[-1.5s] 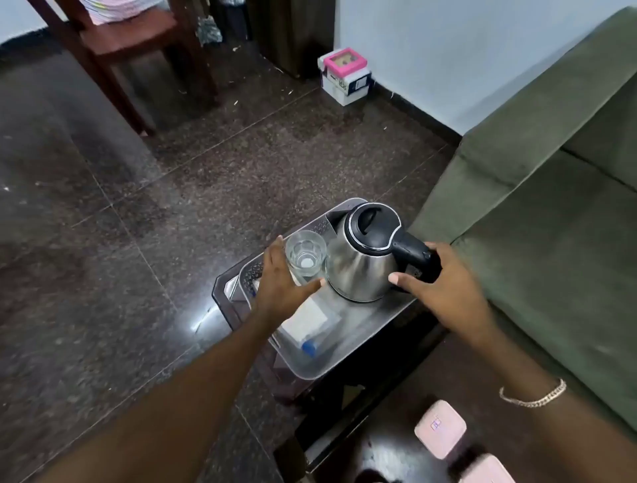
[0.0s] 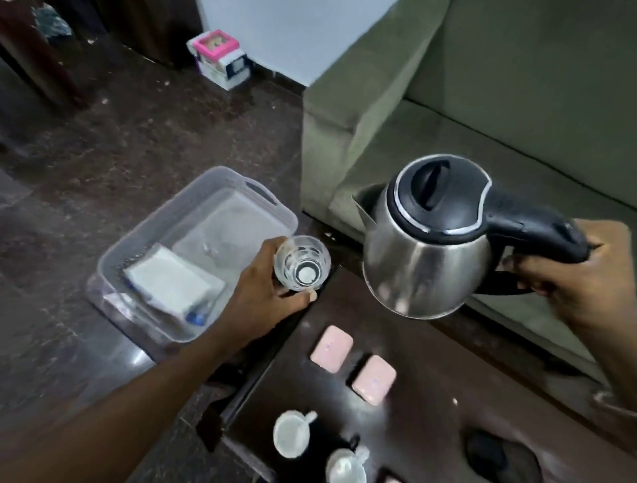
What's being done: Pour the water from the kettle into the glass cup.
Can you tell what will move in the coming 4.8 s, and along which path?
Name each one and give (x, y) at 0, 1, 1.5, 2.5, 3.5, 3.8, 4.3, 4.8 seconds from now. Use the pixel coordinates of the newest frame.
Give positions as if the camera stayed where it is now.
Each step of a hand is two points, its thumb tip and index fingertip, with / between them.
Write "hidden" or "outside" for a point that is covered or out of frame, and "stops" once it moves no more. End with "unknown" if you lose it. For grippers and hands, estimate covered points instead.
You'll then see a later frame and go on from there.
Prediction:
steel electric kettle: (433, 239) (561, 420) (572, 423) (612, 441) (597, 438) (594, 437) (579, 408) (409, 282)
clear drinking glass: (303, 264) (435, 402) (438, 404) stops
left hand: (313, 296)/(297, 248) (435, 437)/(435, 387) (440, 437)/(438, 387) (442, 437)/(436, 386) (449, 442)/(437, 388) (464, 459)/(426, 373) (524, 460)/(472, 350) (402, 326)/(360, 237)
right hand: (509, 264)/(527, 260) (611, 438)/(632, 438) (612, 438)/(634, 437) outside (636, 448)/outside outside outside (482, 306)/(503, 302)

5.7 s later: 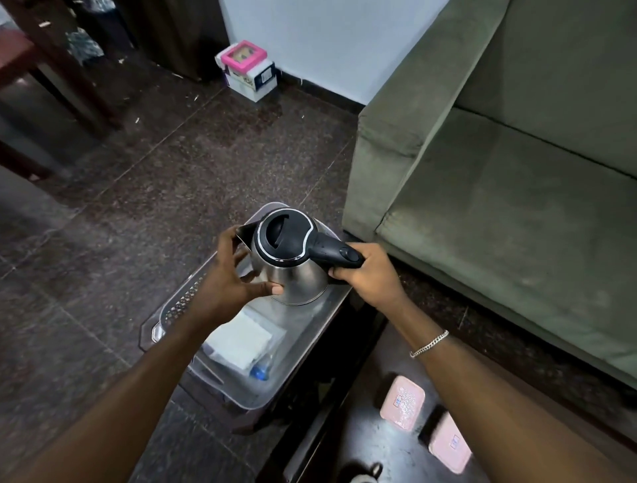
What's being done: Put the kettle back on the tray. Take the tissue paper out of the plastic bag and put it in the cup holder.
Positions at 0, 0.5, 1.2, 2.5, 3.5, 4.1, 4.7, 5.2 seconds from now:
clear plastic bag with blue zip: (244, 343) (244, 343) (229, 340) (464, 413) outside outside outside outside
white tissue paper: (240, 340) (240, 340) (227, 340) (497, 437) hidden outside hidden outside
left hand: (283, 289)/(255, 231) (263, 293)/(231, 233) (235, 332)/(203, 304) (438, 409)/(451, 431) unknown
right hand: (331, 272)/(332, 263) (336, 275)/(337, 235) (239, 343)/(239, 327) (493, 443)/(490, 402) unknown

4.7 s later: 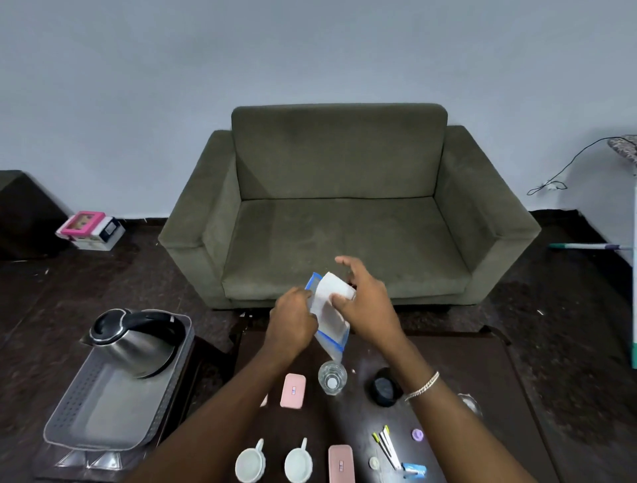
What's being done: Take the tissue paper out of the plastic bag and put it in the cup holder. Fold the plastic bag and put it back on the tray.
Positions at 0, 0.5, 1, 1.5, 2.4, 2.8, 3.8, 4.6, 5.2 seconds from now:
clear plastic bag with blue zip: (326, 321) (311, 328) (317, 344) (321, 347) (346, 310) (350, 311) (353, 320) (278, 343) (144, 386)
white tissue paper: (333, 302) (376, 317) (402, 380) stops
left hand: (306, 317)/(309, 298) (292, 330)/(295, 309) (297, 347)/(302, 325) (305, 352)/(307, 331) (318, 307)/(290, 276) (325, 317)/(310, 293) (335, 323)/(333, 308) (257, 357)/(264, 325) (112, 405)/(124, 375)
right hand: (338, 299)/(335, 261) (399, 313)/(397, 310) (421, 377)/(412, 373) (403, 374)/(411, 366) (369, 292)/(367, 305) (369, 293)/(371, 280) (384, 294)/(386, 301) (298, 347)/(288, 321) (176, 391)/(171, 363)

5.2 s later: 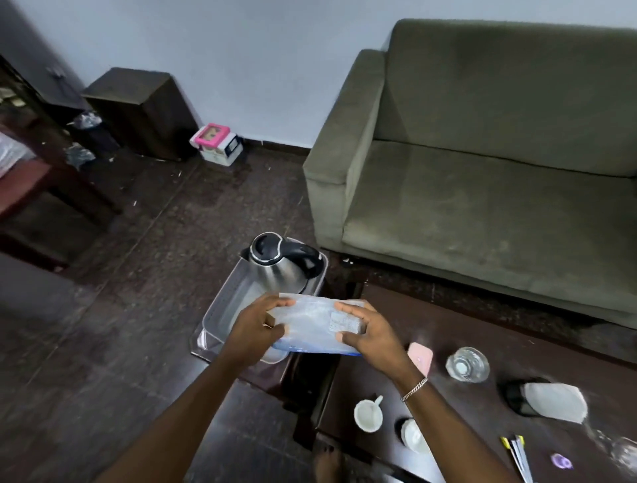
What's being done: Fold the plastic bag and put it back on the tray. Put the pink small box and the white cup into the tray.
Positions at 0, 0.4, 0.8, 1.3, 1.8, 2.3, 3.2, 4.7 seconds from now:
clear plastic bag with blue zip: (313, 325) (256, 321) (257, 329) (264, 337) stops
small pink box: (378, 348) (378, 348) (378, 348) (378, 348) (379, 346) (372, 344) (258, 325) (253, 327)
small pink box: (420, 359) (420, 359) (420, 359) (420, 359) (412, 359) (405, 354) (276, 330) (279, 335)
left hand: (281, 331)/(295, 307) (226, 322)/(235, 306) (234, 329)/(241, 315) (281, 308)/(278, 299) (376, 361)/(383, 321) (367, 363)/(379, 326) (244, 342)/(266, 306) (374, 440)/(380, 395)
right hand: (340, 339)/(335, 308) (282, 330)/(281, 319) (276, 341)/(283, 337) (310, 324)/(314, 315) (415, 372)/(419, 338) (404, 370)/(412, 335) (271, 352)/(284, 315) (403, 452)/(412, 415)

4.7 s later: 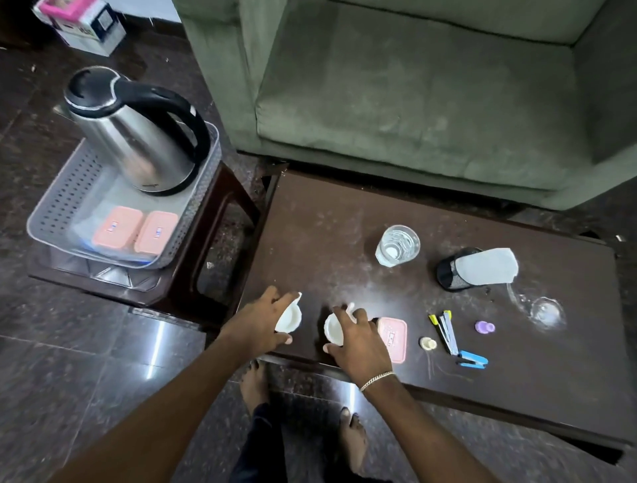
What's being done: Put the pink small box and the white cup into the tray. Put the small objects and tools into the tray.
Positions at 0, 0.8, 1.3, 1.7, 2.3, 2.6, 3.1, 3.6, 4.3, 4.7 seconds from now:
small pink box: (392, 340) (392, 340) (392, 340) (392, 340) (392, 340) (392, 340) (392, 340) (396, 341) (373, 324) (271, 263)
white cup: (287, 317) (122, 223) (95, 178) (111, 180) stops
white cup: (337, 328) (197, 216) (162, 182) (169, 191) stops
tiny cream bottle: (428, 344) (428, 344) (428, 344) (428, 344) (428, 344) (428, 344) (428, 343) (428, 343) (422, 332) (337, 267)
left hand: (291, 340)/(298, 290) (122, 241)/(118, 196) (91, 187)/(75, 152) (96, 189)/(93, 161) (163, 215)/(156, 179) (265, 269)/(266, 211) (375, 345)/(380, 287) (392, 376)/(399, 314) (370, 348)/(377, 291) (274, 295)/(280, 230)
right hand: (325, 346)/(336, 307) (187, 234)/(195, 189) (155, 199)/(172, 165) (162, 209)/(181, 175) (195, 224)/(210, 178) (285, 267)/(310, 213) (436, 341)/(442, 302) (434, 361)/(435, 338) (431, 339)/(424, 333) (342, 274)/(339, 265)

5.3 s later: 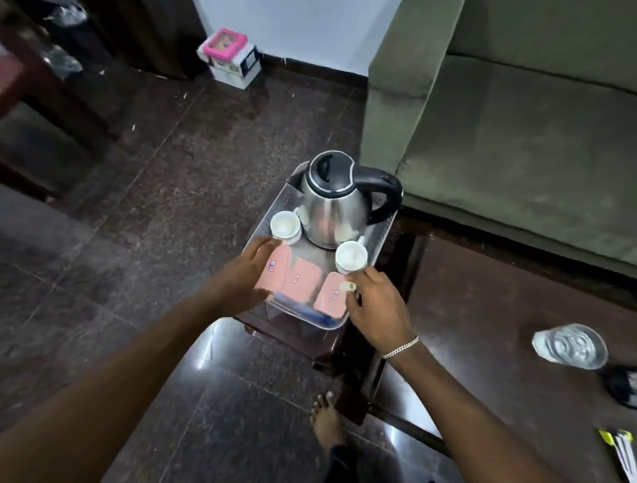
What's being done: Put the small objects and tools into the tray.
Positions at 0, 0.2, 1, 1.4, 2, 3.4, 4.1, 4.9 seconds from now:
tiny cream bottle: (347, 287) (336, 292) (335, 294) (335, 294) (335, 294) (335, 294) hidden hidden
bunch of yellow-capped pens: (621, 450) (621, 450) (621, 450) (621, 450) (621, 450) (482, 341) (303, 276) (293, 274)
small blue stapler: outside outside outside outside outside (508, 367) (328, 289) (312, 291)
left hand: (268, 296)/(276, 241) (255, 293)/(267, 241) (262, 290)/(281, 239) (426, 338)/(406, 312) outside/(620, 451) (483, 359)/(476, 308) (305, 291)/(296, 267) (298, 291)/(289, 271)
right hand: (351, 295)/(347, 278) (338, 298)/(336, 285) (344, 306)/(353, 289) (490, 371)/(496, 354) outside (548, 396)/(555, 380) (325, 286)/(336, 271) (311, 293)/(312, 284)

